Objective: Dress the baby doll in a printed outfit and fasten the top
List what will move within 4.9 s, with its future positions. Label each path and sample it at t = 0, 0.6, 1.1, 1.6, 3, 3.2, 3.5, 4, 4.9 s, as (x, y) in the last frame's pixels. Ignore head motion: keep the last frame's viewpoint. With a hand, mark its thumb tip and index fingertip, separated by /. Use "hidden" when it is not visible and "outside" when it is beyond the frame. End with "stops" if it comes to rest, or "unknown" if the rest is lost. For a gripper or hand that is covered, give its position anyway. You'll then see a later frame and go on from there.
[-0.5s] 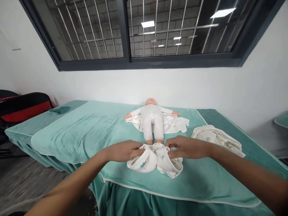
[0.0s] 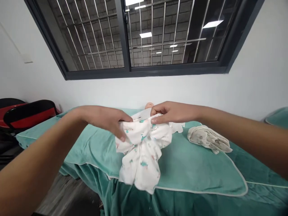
baby doll: (148, 109) (148, 109) (148, 109) (148, 109) (121, 113) (122, 115) stops
white pants with teal print: (142, 147) (143, 145) (133, 144) (135, 147) (136, 133) (136, 133) (134, 142) (145, 127) (141, 127)
white baby top: (178, 127) (178, 127) (178, 127) (178, 127) (178, 127) (178, 127) (178, 127) (153, 107) (125, 137)
left hand: (129, 139)/(132, 133) (118, 123)/(112, 123) (136, 128)/(138, 121) (137, 126)/(134, 122) (117, 112)/(118, 115) (117, 114)/(115, 114) (137, 127)/(135, 127) (146, 116)/(149, 113) (142, 132)/(135, 116)
right hand: (153, 122)/(156, 122) (159, 112)/(165, 107) (134, 108)/(138, 115) (141, 115)/(142, 112) unknown

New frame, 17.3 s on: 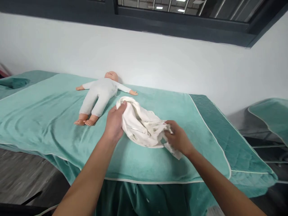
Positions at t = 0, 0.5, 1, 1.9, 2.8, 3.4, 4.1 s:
cream printed wrap top: (140, 125) (139, 123) (137, 120) (154, 112) (148, 122) (146, 120) (147, 115)
cream floral baby pants: (166, 137) (217, 136) (204, 139) (209, 138) stops
left hand: (128, 101)/(129, 104) (132, 100)/(132, 102) (134, 100)/(132, 99) (128, 88)/(132, 83) (126, 103)/(123, 97) (138, 105)/(135, 100) (141, 101)/(136, 101)
right hand: (166, 131)/(165, 124) (218, 134)/(215, 128) (206, 134)/(209, 130) (180, 89)/(172, 86) (180, 107)/(176, 106) (152, 110)/(159, 103) (154, 104)/(159, 100)

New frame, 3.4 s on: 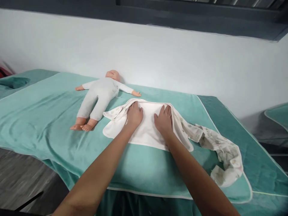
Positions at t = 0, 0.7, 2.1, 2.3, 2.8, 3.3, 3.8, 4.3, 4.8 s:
cream printed wrap top: (149, 125) (151, 118) (143, 118) (142, 118) (141, 117) (141, 117) (144, 119) (143, 119) (147, 118)
left hand: (141, 107)/(137, 102) (144, 103)/(139, 103) (118, 114)/(122, 108) (112, 112)/(116, 104) (106, 102)/(106, 95) (119, 106)/(122, 105) (123, 107)/(123, 107) (125, 108)/(125, 108) (120, 106)/(121, 107)
right hand: (157, 113)/(164, 105) (158, 106)/(164, 102) (150, 121)/(152, 114) (149, 122)/(147, 115) (144, 123)/(146, 115) (140, 114)/(145, 108) (151, 109)/(155, 104) (136, 100)/(139, 98) (135, 103)/(132, 99)

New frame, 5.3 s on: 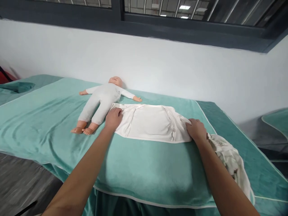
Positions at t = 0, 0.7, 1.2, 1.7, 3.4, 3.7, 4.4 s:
baby doll: (104, 97) (104, 97) (104, 97) (104, 97) (106, 95) (110, 85) (154, 119)
left hand: (120, 112)/(122, 112) (120, 112)/(122, 112) (120, 112)/(122, 112) (119, 112)/(121, 112) (98, 91)/(102, 96) (103, 84)/(107, 90) (151, 120)/(150, 119)
right hand: (188, 121)/(188, 118) (180, 118)/(178, 116) (179, 116)/(177, 111) (167, 121)/(168, 114) (112, 79)/(118, 79) unknown

